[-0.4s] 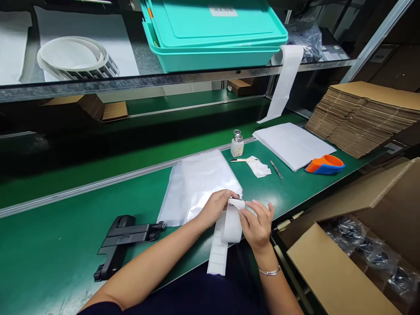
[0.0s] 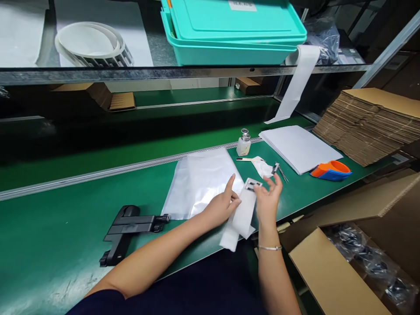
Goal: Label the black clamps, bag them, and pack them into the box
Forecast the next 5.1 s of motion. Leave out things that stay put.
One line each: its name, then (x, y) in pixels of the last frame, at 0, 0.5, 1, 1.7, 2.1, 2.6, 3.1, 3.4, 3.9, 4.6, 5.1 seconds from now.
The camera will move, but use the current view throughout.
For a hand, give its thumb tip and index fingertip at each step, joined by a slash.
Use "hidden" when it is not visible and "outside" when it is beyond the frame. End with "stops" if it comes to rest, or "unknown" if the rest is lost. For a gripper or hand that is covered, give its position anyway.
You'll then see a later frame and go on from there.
black plastic clamp: (133, 227) (132, 229) (135, 237) (132, 239) (127, 239) (139, 237) (138, 234) (141, 234) (136, 235) (173, 216) (189, 211)
white label roll: (241, 213) (255, 188) stops
small label sticker: (276, 167) (224, 182) (152, 234) (152, 234) (147, 236) (154, 234) (155, 233) (156, 234) (153, 234) (189, 220) (201, 212)
left hand: (238, 201)/(237, 179) (131, 215)/(143, 206) (144, 226)/(151, 215) (144, 226)/(151, 215) (136, 235)/(144, 222) (150, 254)/(158, 238) (146, 249)/(157, 237) (153, 240)/(164, 232) (132, 253)/(143, 237) (188, 215)/(194, 208) unknown
right hand: (256, 182)/(273, 172) (228, 182)/(228, 184) (159, 224)/(165, 229) (159, 224)/(165, 229) (158, 225)/(164, 230) (158, 225)/(165, 231) (168, 222)/(168, 211) (169, 224)/(167, 212) (169, 226)/(165, 212) (207, 224)/(209, 206) (216, 219)/(226, 199)

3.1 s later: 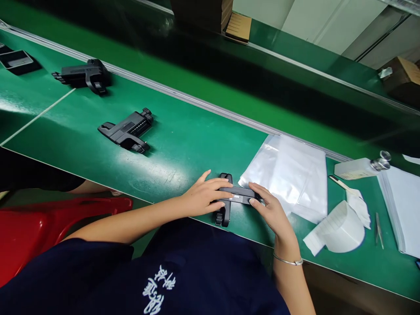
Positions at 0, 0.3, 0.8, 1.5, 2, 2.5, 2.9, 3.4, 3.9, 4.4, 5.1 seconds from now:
black plastic clamp: (233, 194) (235, 196) (234, 195) (323, 237) (356, 252) (356, 249) (353, 256) (329, 244) (319, 255) (266, 213) (246, 240)
small label sticker: (236, 198) (237, 199) (234, 197) (306, 234) (324, 239) (327, 233) (328, 231) (312, 220) (289, 212) (270, 206) hidden
clear plastic bag: (280, 173) (280, 173) (280, 173) (280, 173) (282, 172) (283, 170) (279, 165) (245, 162) (237, 163) (237, 169) (253, 228)
left hand: (222, 203)/(232, 199) (231, 201)/(239, 200) (216, 199)/(225, 192) (259, 199)/(266, 196) unknown
right hand: (250, 197)/(249, 184) (249, 198)/(247, 185) (247, 200)/(247, 184) (309, 244)/(370, 259) (327, 253)/(387, 263) (338, 254)/(374, 247) (344, 254)/(370, 242) (334, 243)/(351, 230) (323, 233)/(300, 206) (282, 217)/(287, 204) (244, 222)/(242, 210)

